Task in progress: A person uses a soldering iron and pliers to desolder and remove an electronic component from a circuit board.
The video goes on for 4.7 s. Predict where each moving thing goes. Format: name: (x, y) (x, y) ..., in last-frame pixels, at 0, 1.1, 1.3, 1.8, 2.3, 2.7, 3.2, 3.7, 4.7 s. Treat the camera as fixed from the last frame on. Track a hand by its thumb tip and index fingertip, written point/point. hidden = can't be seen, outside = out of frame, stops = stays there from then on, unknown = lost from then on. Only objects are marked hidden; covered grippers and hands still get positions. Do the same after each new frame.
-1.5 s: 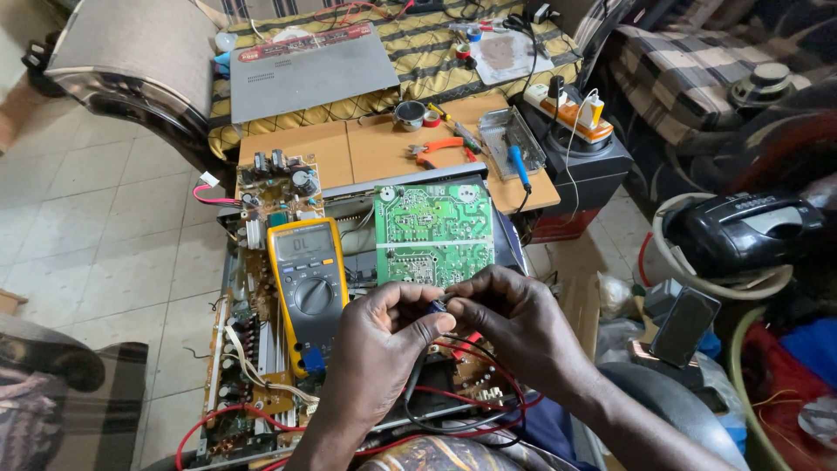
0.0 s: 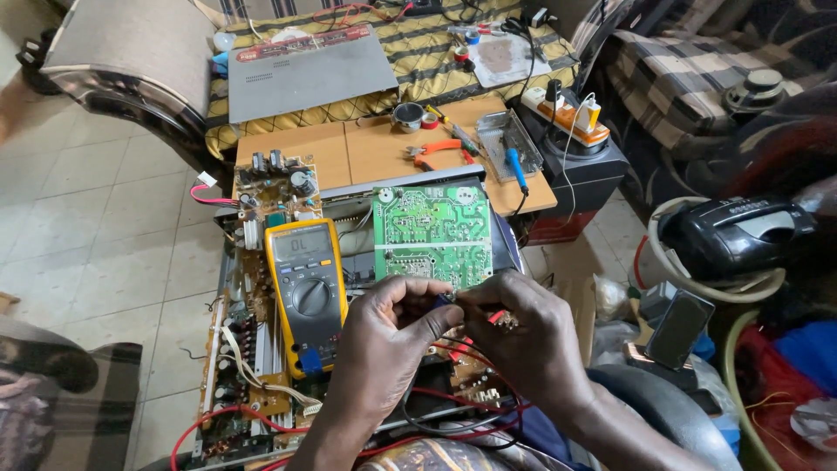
small blue capacitor: (441, 301) (446, 306) (440, 302) (444, 305) (429, 300) (434, 298) (441, 302) (434, 302) (428, 260)
left hand: (462, 313)/(451, 291) (446, 299)/(455, 295) (429, 298)/(444, 291) (438, 300)/(451, 299) (434, 310)/(435, 281) (429, 305)/(442, 283) (441, 305)/(456, 291) (429, 305)/(440, 285) (427, 256)/(442, 248)
right hand: (458, 309)/(468, 304) (459, 310)/(463, 309) (456, 311)/(458, 304) (458, 312)/(460, 308) (463, 300)/(465, 291) (460, 306)/(460, 296) (457, 307)/(460, 303) (475, 294)/(476, 287) (455, 267)/(468, 260)

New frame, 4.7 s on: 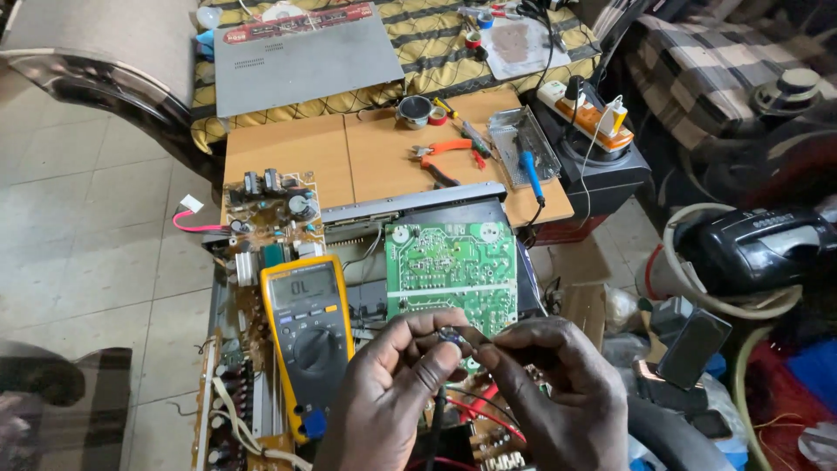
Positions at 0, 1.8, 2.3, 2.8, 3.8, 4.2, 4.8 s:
small blue capacitor: (450, 340) hidden hidden hidden (417, 306) (408, 280) (414, 262)
combination pliers with orange and grey handles: hidden (437, 180) (435, 177) (440, 194) (470, 113) (547, 79) (493, 278)
right hand: (484, 356)/(499, 348) (533, 205)/(531, 209) (465, 202)/(460, 190) (461, 223)/(458, 201) (487, 130)/(494, 116) (617, 38)/(581, 69) (501, 313)/(479, 293)

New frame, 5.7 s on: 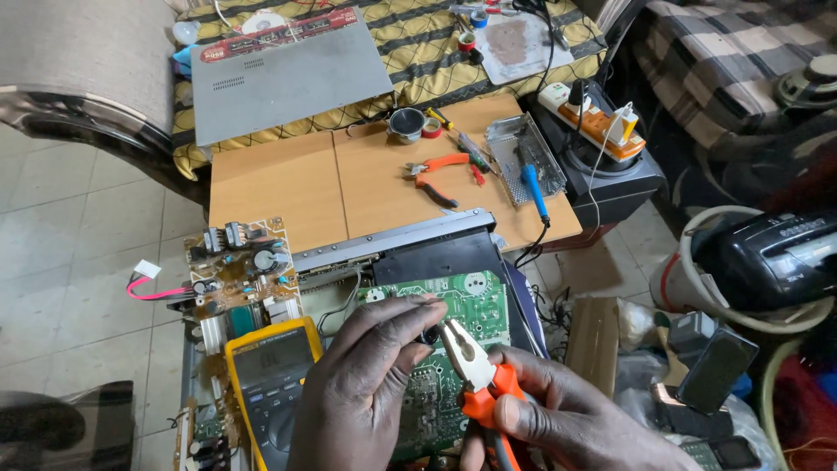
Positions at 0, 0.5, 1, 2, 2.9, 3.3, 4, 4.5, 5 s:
small blue capacitor: (428, 336) (423, 346) (400, 335) (418, 360) (428, 336) (425, 347) (430, 349) (432, 347) (426, 354)
combination pliers with orange and grey handles: (490, 391) (484, 409) (494, 384) (495, 401) (514, 392) (523, 382) (524, 416) (521, 409) (514, 410)
left hand: (419, 347)/(441, 305) (415, 358)/(440, 318) (400, 339)/(415, 305) (409, 366)/(429, 324) (385, 360)/(404, 321) (440, 363)/(433, 326) (445, 367)/(441, 332) (424, 366)/(451, 349) (430, 373)/(440, 347)
right hand: (494, 400)/(471, 393) (481, 405)/(467, 410) (497, 357)/(475, 372) (473, 398)/(462, 341) (489, 379)/(488, 332) (490, 370)/(489, 316) (492, 381)/(480, 326) (494, 375)/(485, 319) (507, 386)/(480, 322)

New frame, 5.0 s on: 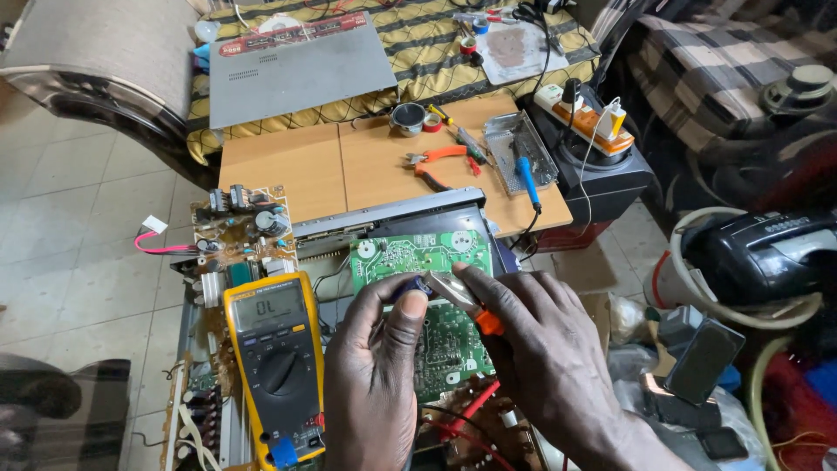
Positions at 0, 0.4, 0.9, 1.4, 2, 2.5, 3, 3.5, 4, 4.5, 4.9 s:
small blue capacitor: (412, 287) (382, 296) (368, 298) (420, 340) (431, 342) (385, 316) (358, 309) (369, 309) (401, 315) (431, 322) (442, 326)
combination pliers with orange and grey handles: (485, 318) (499, 311) (472, 364) (516, 322) (509, 329) (486, 339) (467, 379) (555, 287) (542, 258) (500, 195) (479, 175)
left hand: (414, 298)/(426, 286) (363, 293)/(419, 300) (344, 291)/(402, 310) (397, 321)/(434, 371) (410, 324)/(442, 367) (365, 308)/(410, 340) (338, 300)/(389, 326) (349, 300)/(399, 325) (383, 301)/(428, 332) (416, 310)/(458, 341) (428, 308)/(461, 351)
right hand: (488, 333)/(464, 267) (484, 324)/(482, 277) (452, 378)/(452, 362) (455, 338)/(470, 317) (447, 347)/(464, 322) (443, 359)/(461, 321) (430, 383)/(462, 403) (540, 265)/(535, 262) (552, 242)/(527, 256) (495, 204)/(494, 195) (473, 192)/(486, 171)

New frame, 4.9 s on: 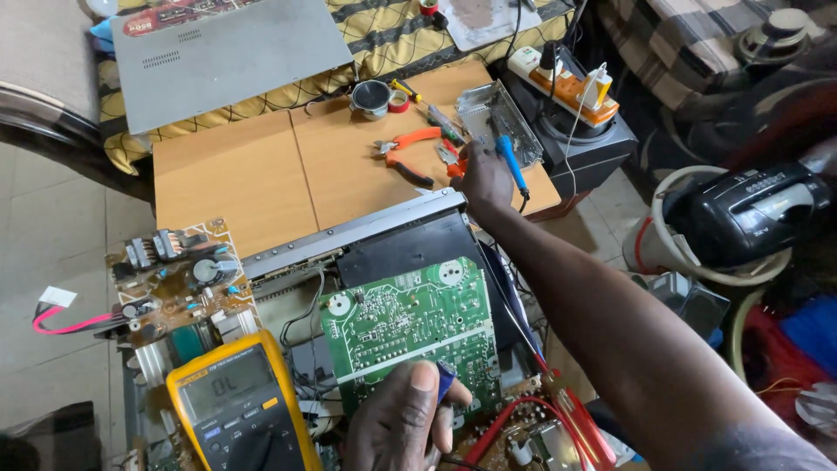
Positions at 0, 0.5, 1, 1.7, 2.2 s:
small blue capacitor: (443, 381) (432, 349) (403, 334) hidden hidden
left hand: (425, 364)/(468, 405) (429, 358)/(444, 358) (398, 343)/(417, 325) (332, 388)/(358, 352) (348, 403)/(339, 386)
right hand: (451, 183)/(463, 157) (443, 179)/(457, 160) (458, 147)/(464, 144) (519, 349)/(503, 308) (498, 353)/(509, 384)

